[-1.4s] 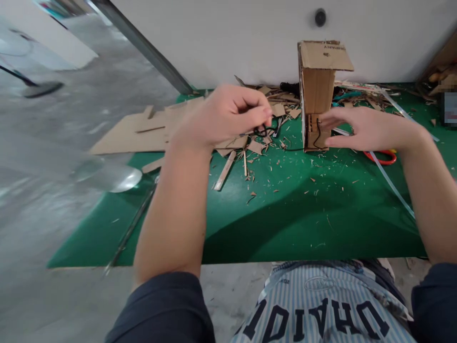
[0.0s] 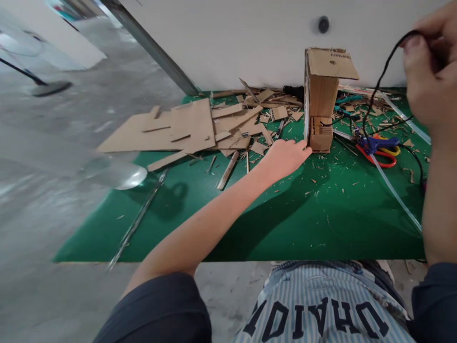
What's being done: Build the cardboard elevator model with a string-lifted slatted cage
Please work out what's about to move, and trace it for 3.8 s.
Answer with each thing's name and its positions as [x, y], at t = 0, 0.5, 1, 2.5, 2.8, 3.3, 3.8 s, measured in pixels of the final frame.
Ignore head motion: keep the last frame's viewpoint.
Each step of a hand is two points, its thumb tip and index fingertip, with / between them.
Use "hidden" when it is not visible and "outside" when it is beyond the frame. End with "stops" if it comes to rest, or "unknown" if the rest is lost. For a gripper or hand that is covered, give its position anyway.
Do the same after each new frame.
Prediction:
black string: [373, 97] [338, 104] [340, 98] [327, 110] [327, 104] [333, 102] [335, 109]
left hand: [303, 154]/[305, 153] [291, 149]/[301, 151] [254, 101]/[253, 102] unknown
right hand: [410, 46]/[392, 44] [352, 94]/[329, 73] [350, 89]/[326, 76] [339, 95]/[317, 81] [341, 88]/[316, 81] [343, 85]/[316, 87] [345, 82]/[318, 80]

